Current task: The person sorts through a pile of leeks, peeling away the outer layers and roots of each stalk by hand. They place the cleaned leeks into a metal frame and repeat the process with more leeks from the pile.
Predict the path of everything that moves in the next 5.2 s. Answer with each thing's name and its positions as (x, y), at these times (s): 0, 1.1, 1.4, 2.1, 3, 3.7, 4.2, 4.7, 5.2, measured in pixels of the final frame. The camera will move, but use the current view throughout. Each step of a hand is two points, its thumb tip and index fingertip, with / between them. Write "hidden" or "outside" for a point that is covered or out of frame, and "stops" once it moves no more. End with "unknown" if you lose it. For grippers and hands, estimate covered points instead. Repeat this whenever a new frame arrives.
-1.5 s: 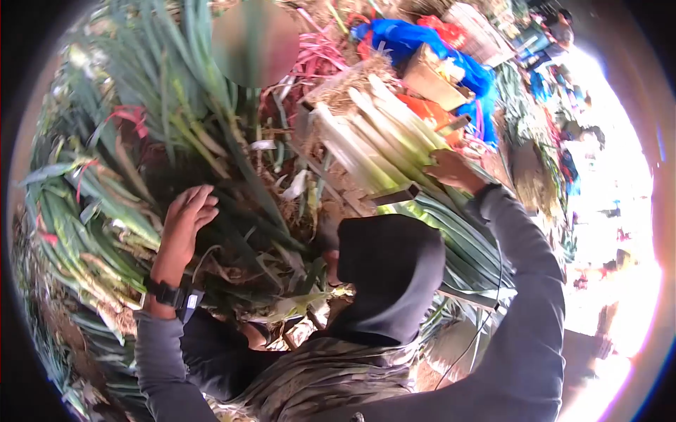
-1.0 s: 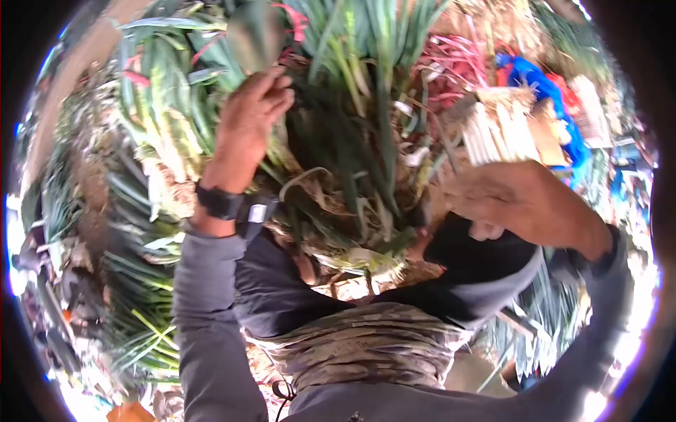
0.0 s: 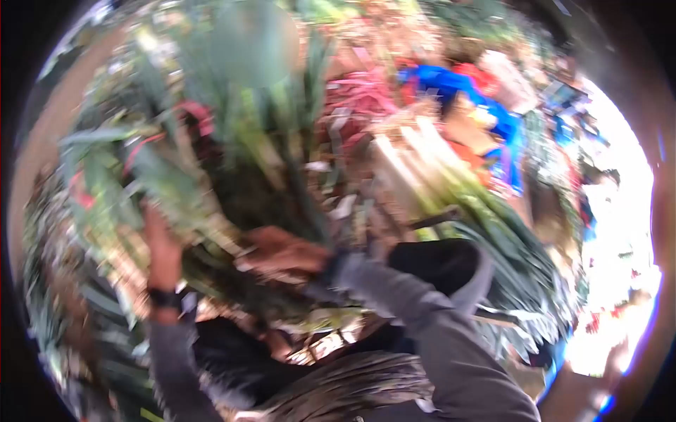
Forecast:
leek with curved white stalk: (185, 206) (158, 195) (145, 169) (165, 167) (207, 119) (192, 154) (164, 182) (141, 210) (130, 223)
left hand: (172, 227)/(157, 202) (133, 180)/(134, 160) (134, 182)/(133, 172) (176, 180)/(178, 167) (230, 190)/(222, 159) (185, 177)/(201, 162) (147, 178)/(144, 169) (126, 194)/(131, 189) (124, 213)/(113, 208)
right hand: (246, 264)/(246, 254) (223, 264)/(223, 263) (294, 299)/(289, 291) (231, 249)/(220, 236) (231, 171)/(240, 143) (227, 215)/(223, 183) (224, 188)/(216, 190) (246, 302)/(259, 279) (343, 342)/(335, 326)

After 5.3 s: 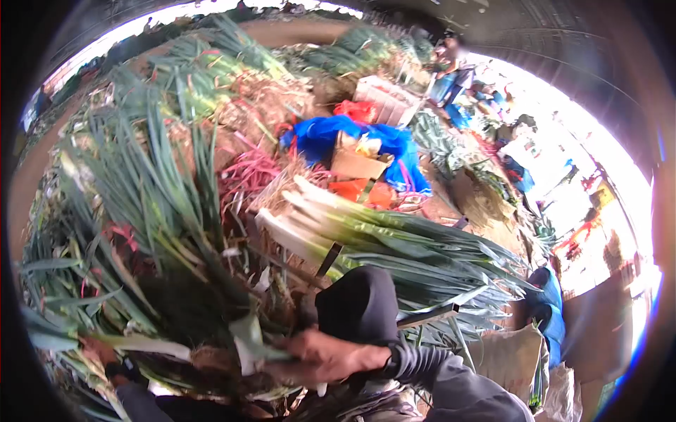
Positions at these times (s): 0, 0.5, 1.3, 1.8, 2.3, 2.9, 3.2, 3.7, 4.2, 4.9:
leek with curved white stalk: (97, 341) (90, 299) (93, 332) (100, 334) (98, 346) (73, 326) (94, 304) (119, 295) (71, 325) (107, 305)
left hand: (96, 329)/(85, 324) (87, 301)/(76, 297) (90, 324)/(77, 323) (96, 327)/(85, 324) (92, 339)/(79, 340) (68, 313)/(63, 312) (91, 298)/(83, 285) (118, 292)/(112, 278) (60, 325)/(55, 323) (87, 320)/(94, 298)
right hand: (278, 373)/(268, 365) (199, 336)/(195, 325) (205, 369)/(202, 364) (245, 409)/(251, 405) (311, 306)/(294, 309) (176, 348)/(157, 341) (126, 305)/(129, 286) (146, 266)/(149, 258) (266, 328)/(267, 325) (118, 312)/(117, 293)

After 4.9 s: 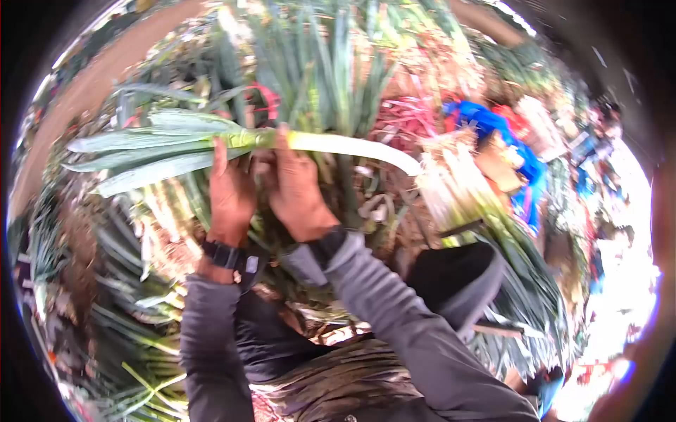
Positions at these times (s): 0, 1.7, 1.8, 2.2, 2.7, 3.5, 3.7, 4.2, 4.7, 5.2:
leek with curved white stalk: (259, 138) (503, 218) (499, 228) (511, 235) (516, 224) (509, 224) (509, 224) (509, 224) hidden hidden
leek with straight stalk and bushy roots: hidden hidden hidden hidden hidden hidden hidden (256, 149) (256, 149) (242, 191)
left hand: (216, 141)/(237, 126) (359, 176)/(356, 178) (361, 175)/(357, 180) (359, 182)/(357, 183) (369, 186)/(366, 186) (367, 187)/(364, 186) (360, 185)/(358, 184) (323, 152)/(326, 149) (221, 170)/(229, 165) (170, 177)/(180, 168)
right hand: (267, 153)/(274, 135) (495, 221)/(493, 222) (481, 234)/(485, 230) (486, 246)/(491, 241) (503, 238)/(508, 219) (521, 285)/(533, 265) (515, 288)/(536, 285) (522, 263)/(532, 252) (310, 178)/(317, 171) (251, 224)/(263, 219)

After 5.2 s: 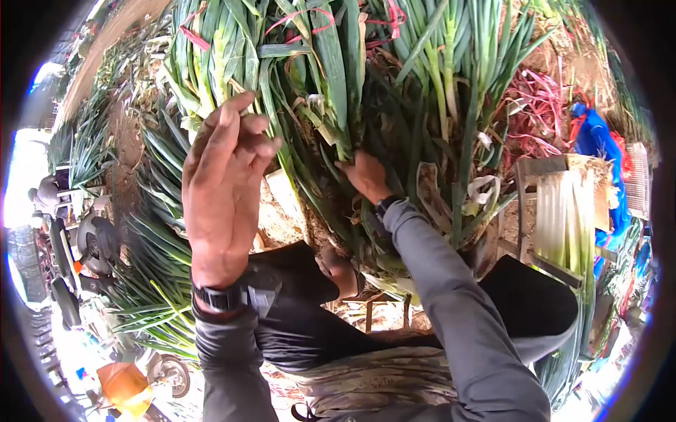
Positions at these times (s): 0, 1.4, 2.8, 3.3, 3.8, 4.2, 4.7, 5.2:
leek with straight stalk and bushy roots: (338, 121) (356, 124) (427, 140) (465, 192) (445, 331) outside (270, 82) (334, 95)
left hand: (220, 120)/(244, 97) (239, 126)/(260, 109) (444, 126)/(432, 107) (466, 166)/(458, 145) (442, 281)/(450, 265) (478, 332)/(486, 287) (267, 51)/(248, 35) (325, 76)/(330, 44)
right hand: (339, 165)/(355, 161) (361, 170)/(377, 165) (419, 244)/(437, 233) (455, 299)/(473, 272) (452, 399)/(466, 367) outside (405, 271)/(414, 242) (390, 158)/(394, 134)

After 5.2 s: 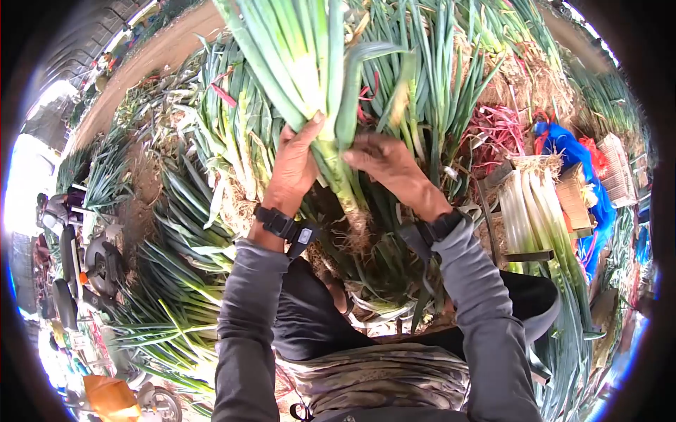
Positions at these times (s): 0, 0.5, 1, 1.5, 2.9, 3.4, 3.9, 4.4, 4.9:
leek with straight stalk and bushy roots: (322, 127) (286, 118) (325, 120) (337, 120) (330, 103) (282, 107) (320, 115) (321, 103) (303, 110)
left hand: (318, 115)/(319, 103) (278, 99)/(287, 89) (330, 110)/(324, 92) (346, 107)/(337, 90) (329, 92)/(321, 85) (284, 96)/(272, 88) (328, 101)/(305, 95) (319, 87)/(302, 82) (302, 87)/(290, 88)
right hand: (350, 154)/(355, 148) (393, 239)/(394, 237) (346, 167)/(354, 146) (359, 176)/(363, 160) (401, 159)/(396, 164) (391, 239)/(395, 225) (351, 164)/(356, 158) (372, 192)/(378, 184) (371, 248)/(376, 244)

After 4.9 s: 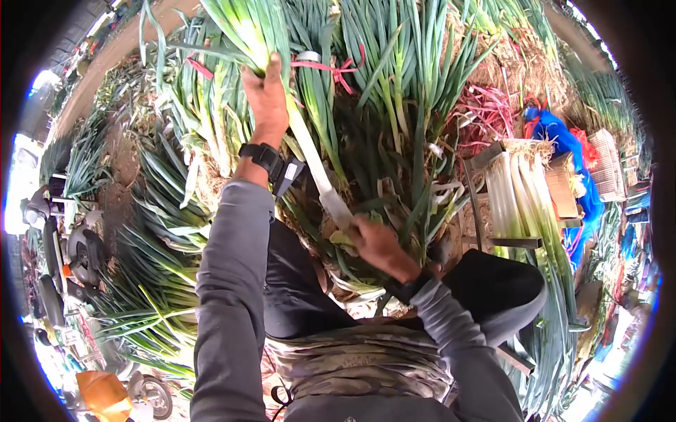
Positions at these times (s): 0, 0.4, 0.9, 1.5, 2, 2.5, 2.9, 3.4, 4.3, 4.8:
leek with straight stalk and bushy roots: (277, 79) (258, 78) (250, 100) (236, 125) (233, 110) (247, 87) (267, 77) (280, 75) (271, 78) (274, 79)
left hand: (276, 55)/(264, 57) (246, 50)/(240, 51) (224, 85)/(229, 83) (232, 110)/(231, 103) (204, 92)/(219, 99) (220, 68)/(227, 66) (254, 49)/(239, 53) (275, 45)/(256, 47) (264, 52)/(248, 60) (268, 53)/(252, 60)
right hand: (349, 228)/(354, 222) (366, 266)/(368, 259) (352, 210)/(356, 201) (370, 281)/(368, 276) (444, 301)/(441, 287) (367, 230)/(365, 220) (367, 168)/(373, 163) (356, 177)/(366, 172) (362, 175)/(367, 163) (372, 179)/(369, 175)

